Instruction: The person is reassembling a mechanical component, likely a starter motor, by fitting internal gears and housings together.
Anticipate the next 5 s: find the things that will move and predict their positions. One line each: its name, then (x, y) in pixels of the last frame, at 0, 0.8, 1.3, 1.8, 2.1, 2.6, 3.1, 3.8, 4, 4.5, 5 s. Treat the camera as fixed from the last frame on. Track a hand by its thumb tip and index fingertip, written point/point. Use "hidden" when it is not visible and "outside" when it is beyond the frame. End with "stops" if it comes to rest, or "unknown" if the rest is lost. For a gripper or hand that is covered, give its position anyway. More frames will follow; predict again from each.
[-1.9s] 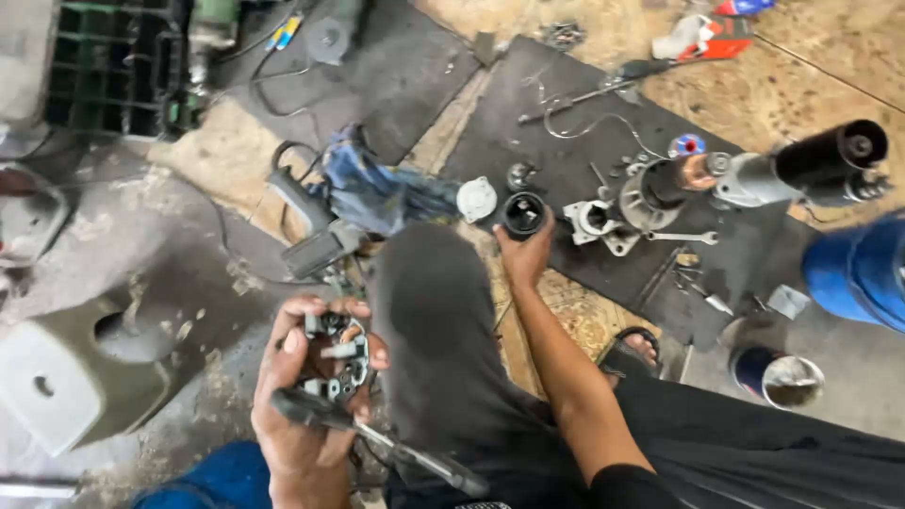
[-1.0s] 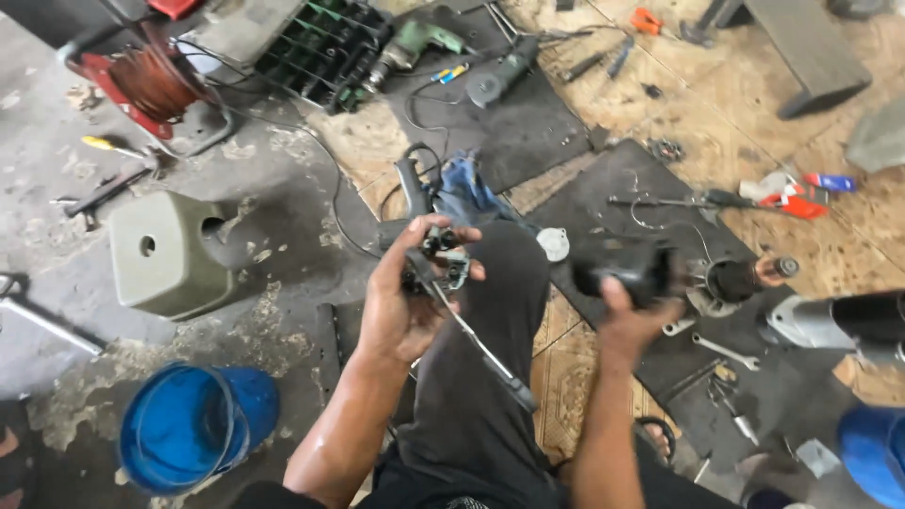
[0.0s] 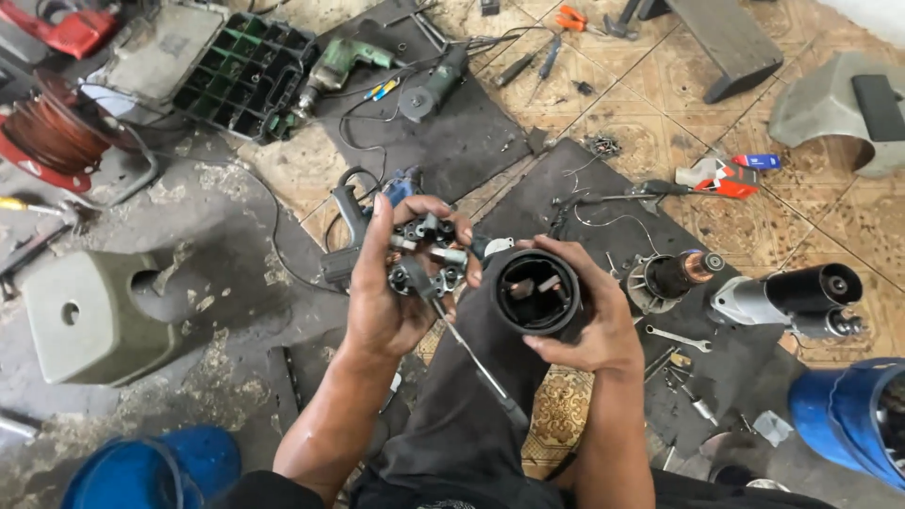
silver brush holder plate: (430, 257) (536, 182) (556, 211) (582, 217) (571, 225) (572, 235) (576, 234) (610, 272) (612, 274) (614, 283) (608, 298)
black cylindrical motor housing: (537, 293) (543, 294) (543, 294) (543, 294) (543, 294) (543, 294) (543, 294) (625, 304) (632, 299) (638, 296) (630, 300)
black-handled scissors: (460, 341) (622, 266) (663, 283) (692, 280) (701, 257) (687, 253) (694, 246) (722, 323) (727, 313) (734, 303) (742, 285)
left hand: (373, 196)/(439, 206) (529, 165)/(549, 133) (579, 231)/(587, 157) (585, 247)/(647, 173) (567, 255)/(645, 147) (567, 258)/(633, 166) (582, 264)/(626, 217) (610, 296)/(657, 216) (618, 298)/(658, 209) (618, 311)/(657, 212) (606, 328)/(654, 238)
right hand: (521, 347)/(536, 246) (572, 331)/(659, 293) (646, 288)/(680, 266) (657, 261)/(705, 252) (676, 244)/(705, 246) (664, 241)/(682, 235) (674, 234)/(693, 235) (708, 310)/(729, 312) (727, 299)/(739, 310) (742, 291)/(745, 300) (742, 283)/(736, 286)

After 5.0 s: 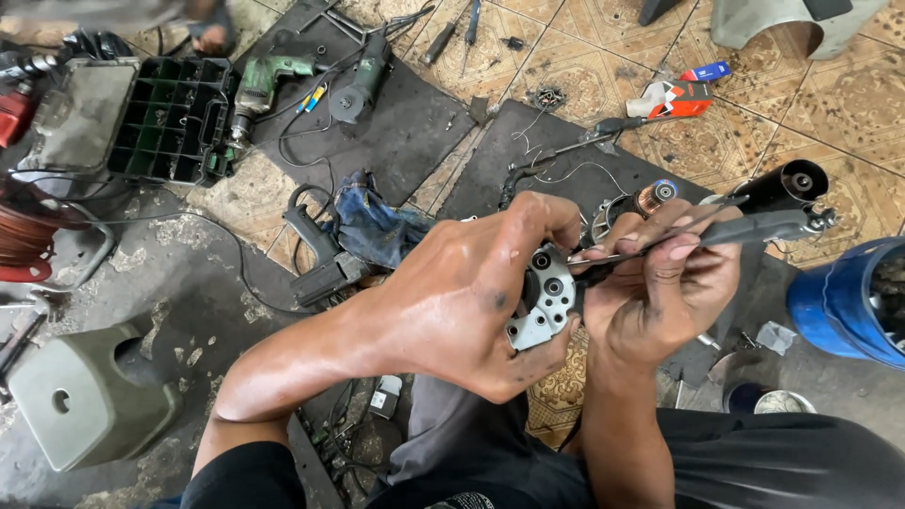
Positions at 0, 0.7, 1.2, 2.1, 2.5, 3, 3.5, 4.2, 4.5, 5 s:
silver brush holder plate: (543, 297) (516, 308) (503, 304) (474, 279) (490, 301) (485, 317) (481, 315) (472, 315) (475, 310) (472, 318)
black cylindrical motor housing: (584, 280) (547, 296) (521, 306) (498, 311) (502, 315) (500, 324) (493, 324) (480, 327) stops
black-handled scissors: (686, 238) (648, 228) (626, 230) (581, 185) (605, 222) (599, 254) (597, 255) (590, 260) (582, 248) (578, 245)
left hand: (554, 326)/(567, 224) (520, 335)/(578, 272) (501, 326)/(582, 274) (484, 288)/(558, 219) (495, 315)/(570, 247) (490, 332)/(565, 269) (488, 328)/(565, 271) (479, 329)/(558, 282) (472, 332)/(562, 272) (483, 334)/(552, 261)
right hand: (683, 237)/(682, 238) (640, 227)/(641, 217) (616, 238)/(619, 235) (503, 317)/(504, 277) (518, 298)/(545, 286) (508, 294)/(533, 294) (509, 298)/(531, 301) (501, 299)/(517, 299) (498, 304)/(526, 305) (514, 311)/(532, 304)

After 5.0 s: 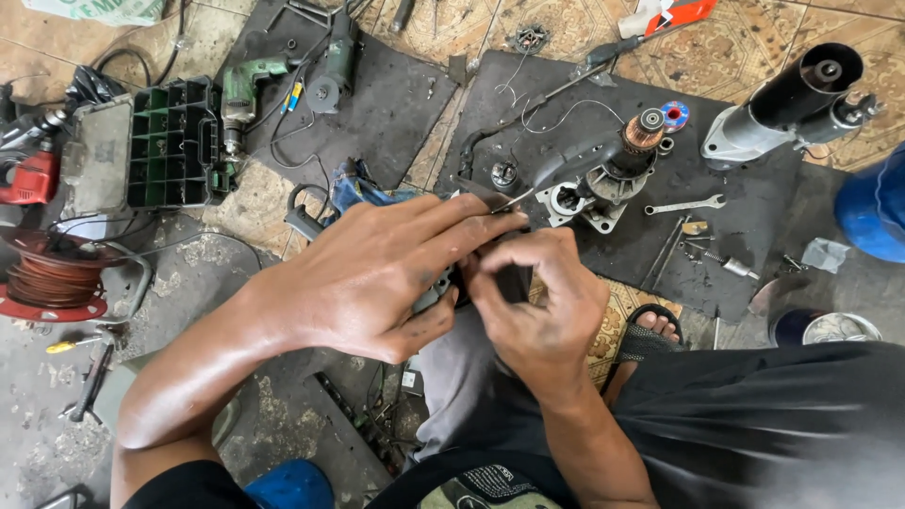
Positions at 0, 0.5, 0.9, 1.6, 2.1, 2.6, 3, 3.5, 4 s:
silver brush holder plate: (433, 290) (439, 299) (439, 301) (442, 301) (436, 299) (438, 298) (445, 304) (453, 268) (444, 266)
black cylindrical motor housing: (461, 288) (464, 292) (464, 295) (468, 293) (462, 291) (463, 291) (475, 286) (479, 264) (469, 267)
black-handled scissors: (534, 189) (540, 199) (543, 203) (549, 200) (541, 191) (540, 193) (557, 209) (662, 276) (599, 233)
left hand: (451, 304)/(505, 213) (456, 307)/(510, 219) (450, 311)/(516, 224) (453, 308)/(520, 222) (446, 308)/(510, 217) (454, 301)/(511, 213) (453, 313)/(528, 230) (461, 283)/(473, 207) (436, 322)/(483, 240)
right hand: (481, 274)/(493, 264) (470, 268)/(486, 252) (468, 274)/(491, 256) (473, 272)/(487, 252) (464, 274)/(471, 255) (468, 279)/(461, 259) (597, 267)/(581, 256) (689, 286)/(650, 259) (535, 279)/(581, 239)

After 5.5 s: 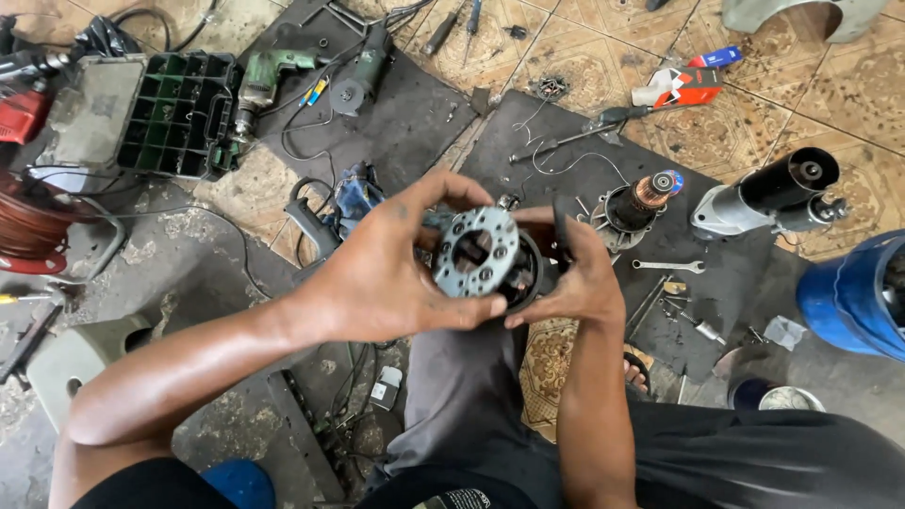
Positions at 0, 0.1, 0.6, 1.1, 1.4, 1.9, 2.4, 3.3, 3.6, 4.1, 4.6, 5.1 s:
silver brush holder plate: (475, 253) (481, 258) (487, 266) (493, 270) (491, 269) (502, 270) stops
black cylindrical motor housing: (519, 271) (523, 270) (524, 275) (528, 282) (522, 282) (532, 276) (531, 265) (533, 264) (540, 263) (534, 276) (522, 299) (524, 301)
black-handled scissors: (561, 238) (576, 239) (663, 300) (619, 391) (605, 392) (573, 381) (561, 373) (550, 377) (557, 380) (560, 383) (615, 368) (641, 317)
left hand: (486, 311)/(487, 212) (495, 309)/(484, 208) (504, 305)/(521, 238) (528, 258)/(520, 247) (517, 211)/(525, 235) (527, 220)/(526, 237) (511, 199)/(522, 220) (503, 189)/(508, 221) (520, 198)/(509, 231) (520, 193)/(510, 237) (530, 205)/(509, 238) (526, 203)/(503, 230)
right hand: (509, 324)/(535, 211) (510, 327)/(520, 225) (635, 304)/(678, 286) (555, 335)/(589, 355) (544, 326)/(552, 351) (532, 297)/(541, 322) (524, 289)/(535, 316) (521, 290)/(526, 320) (529, 294)/(532, 326) (531, 293)/(534, 323) (551, 280)/(574, 306) (552, 265)/(585, 278)

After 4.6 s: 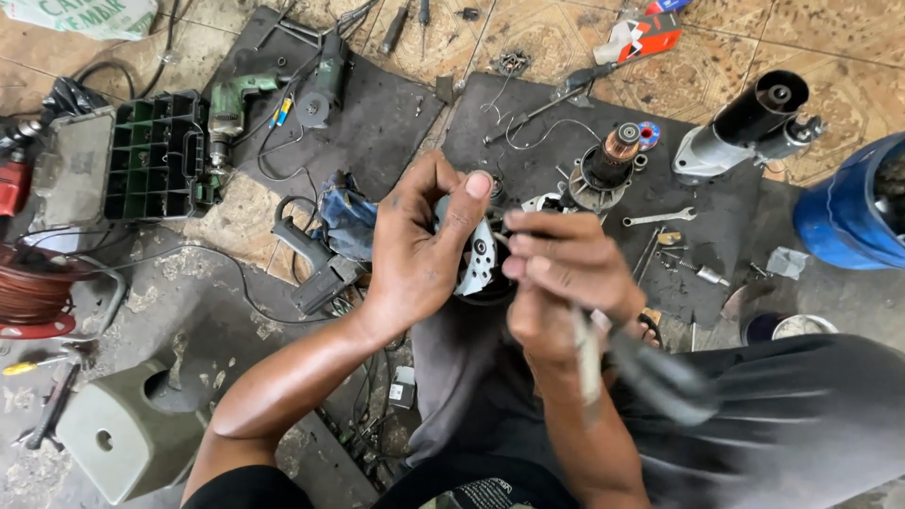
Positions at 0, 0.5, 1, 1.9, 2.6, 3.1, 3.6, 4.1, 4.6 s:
silver brush holder plate: (474, 254) (471, 249) (475, 247) (463, 224) (485, 215) (486, 237) (488, 258) (484, 282) (481, 280)
black cylindrical motor housing: (491, 274) (496, 275) (502, 273) (493, 257) (511, 254) (515, 240) (521, 255) (509, 282) (507, 280)
black-handled scissors: (594, 325) (610, 269) (600, 233) (557, 262) (582, 226) (587, 133) (610, 171) (617, 220) (615, 217)
left hand: (478, 178)/(468, 216) (476, 177)/(463, 209) (483, 176)/(468, 206) (496, 189)/(488, 166) (508, 244)/(536, 222) (507, 249)/(561, 172) (488, 280)/(566, 200) (488, 295)/(569, 233) (479, 298)/(569, 235)
right hand: (519, 250)/(541, 271) (514, 234)/(544, 241) (513, 223)/(539, 226) (539, 275)/(555, 244) (566, 231)/(590, 212) (501, 279)/(517, 247) (507, 260)/(535, 267) (509, 259)/(524, 260) (508, 258)/(528, 256)

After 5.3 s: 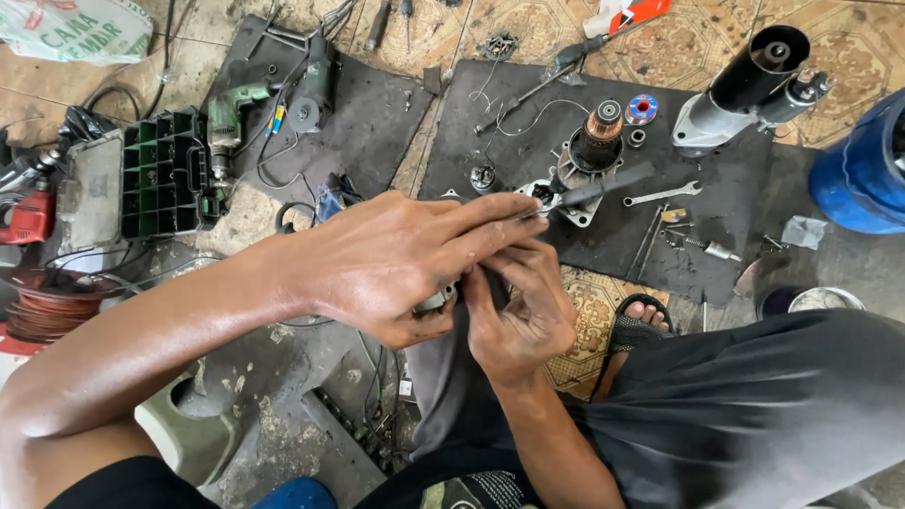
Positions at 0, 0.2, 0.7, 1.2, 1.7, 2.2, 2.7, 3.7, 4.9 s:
silver brush holder plate: (436, 296) (437, 296) (435, 296) (435, 298) (436, 294) (432, 298) (435, 274) (526, 178) (603, 72)
black cylindrical motor housing: hidden hidden hidden hidden hidden (459, 286) (458, 265) (557, 169) (577, 115)
black-handled scissors: (563, 199) (562, 196) (559, 196) (558, 200) (556, 195) (565, 234) (754, 335) (550, 296) (550, 296)
left hand: (447, 314)/(531, 216) (443, 316)/(527, 217) (441, 314)/(526, 212) (441, 316)/(524, 217) (437, 315)/(520, 213) (440, 312)/(522, 243) (440, 296)/(465, 216) (519, 240)/(528, 54) (567, 178)/(575, 84)
right hand: (465, 266)/(483, 256) (465, 270)/(478, 253) (469, 266)/(478, 248) (468, 268)/(480, 255) (463, 281)/(464, 261) (566, 260)/(587, 210) (831, 371)/(800, 332) (575, 309)/(615, 75) (558, 126)/(619, 28)

